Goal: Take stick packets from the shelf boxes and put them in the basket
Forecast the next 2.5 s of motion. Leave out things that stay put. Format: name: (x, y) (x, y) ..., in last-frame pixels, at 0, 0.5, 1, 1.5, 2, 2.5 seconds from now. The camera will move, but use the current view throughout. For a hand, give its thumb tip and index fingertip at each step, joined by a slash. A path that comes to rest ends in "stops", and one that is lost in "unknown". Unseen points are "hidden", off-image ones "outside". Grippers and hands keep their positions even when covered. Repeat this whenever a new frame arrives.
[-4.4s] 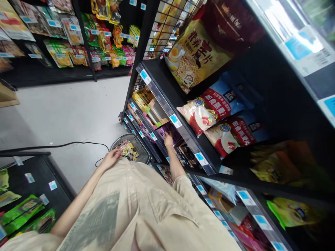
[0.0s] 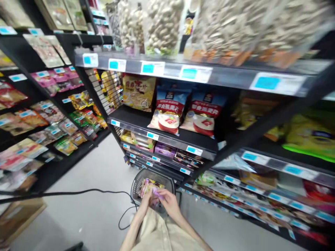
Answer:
purple stick packet: (158, 193) (162, 183) (161, 184) (177, 191) (170, 192) (163, 189)
left hand: (153, 190)/(156, 192) (165, 175)/(166, 171) (152, 177)/(156, 173) (169, 200)/(166, 194) (169, 197)/(167, 198) (160, 201)/(162, 194)
right hand: (159, 198)/(158, 198) (168, 195)/(163, 191) (172, 189)/(171, 185) (184, 186)/(182, 183) (176, 190)/(173, 187) (160, 199)/(158, 194)

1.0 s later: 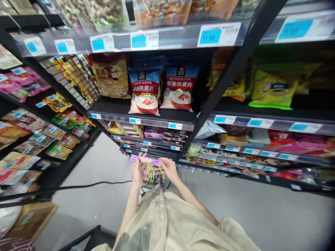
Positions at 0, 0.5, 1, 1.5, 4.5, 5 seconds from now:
purple stick packet: (148, 161) (163, 164) (158, 166) (154, 166) (153, 135) hidden
left hand: (138, 156)/(143, 153) (156, 172)/(155, 169) (157, 171)/(157, 172) (151, 176)/(154, 170) (150, 204)/(152, 198) (149, 204)/(151, 200)
right hand: (159, 163)/(158, 160) (168, 158)/(168, 156) (162, 163)/(161, 161) (151, 174)/(150, 171) (150, 131)/(152, 129) (153, 136)/(153, 134)

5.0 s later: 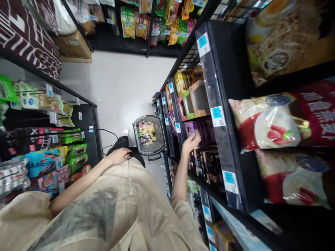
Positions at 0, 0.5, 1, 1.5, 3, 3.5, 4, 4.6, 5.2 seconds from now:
purple stick packet: hidden hidden hidden hidden (144, 137) (136, 142) (145, 154) (143, 151) (146, 144)
left hand: (129, 155)/(132, 153) (135, 149)/(135, 149) (126, 144)/(127, 145) (125, 137)/(123, 137) (135, 142)/(135, 141) (137, 141)/(138, 140) (143, 152)/(146, 149) (139, 153)/(139, 154) (139, 147)/(143, 141)
right hand: (194, 134)/(195, 130) (148, 151)/(147, 153) (149, 138)/(148, 139) (141, 139)/(143, 138) (142, 139)/(143, 138) (145, 151)/(142, 149) (151, 156)/(152, 152) (159, 151)/(151, 144) (158, 146)/(157, 142)

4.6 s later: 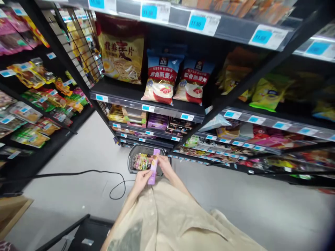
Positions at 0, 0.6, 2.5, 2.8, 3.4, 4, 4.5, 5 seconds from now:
purple stick packet: (154, 166) (150, 162) (147, 160) (152, 167) (152, 126) (157, 126) hidden hidden
left hand: (154, 170)/(156, 172) (149, 169)/(147, 165) (147, 162)/(144, 161) (147, 171)/(149, 170) (147, 168)/(149, 168) (144, 173)/(147, 173) (144, 178)/(148, 177) (143, 179)/(146, 177)
right hand: (156, 152)/(151, 157) (154, 152)/(152, 153) (145, 168)/(145, 163) (146, 171)/(147, 171) (155, 130)/(155, 126) (156, 124)/(160, 124) (156, 124)/(157, 121) (156, 126)/(158, 126)

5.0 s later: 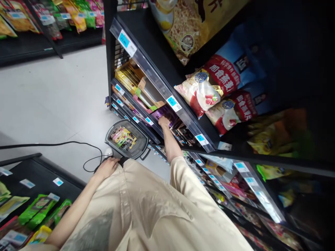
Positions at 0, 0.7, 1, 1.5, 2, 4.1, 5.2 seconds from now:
left hand: (117, 163)/(121, 162) (175, 137)/(173, 126) (184, 134)/(180, 127) (184, 132)/(181, 128) (185, 131)/(182, 125) (157, 125)/(159, 119) (139, 168)/(139, 167)
right hand: (160, 119)/(162, 119) (178, 157)/(178, 154) (182, 158)/(181, 154) (190, 142)/(186, 141) (188, 136)/(187, 139) (164, 119)/(164, 120) (144, 167)/(145, 167)

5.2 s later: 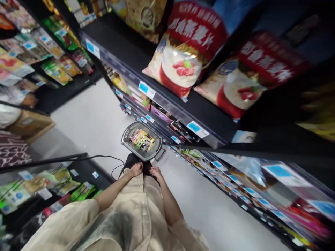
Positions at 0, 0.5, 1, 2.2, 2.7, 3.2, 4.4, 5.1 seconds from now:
yellow stick packet: hidden hidden hidden hidden (143, 140) (139, 143) (116, 156) (86, 145)
right hand: (150, 168)/(151, 169) (156, 163)/(157, 162) (144, 155)/(144, 153) unknown

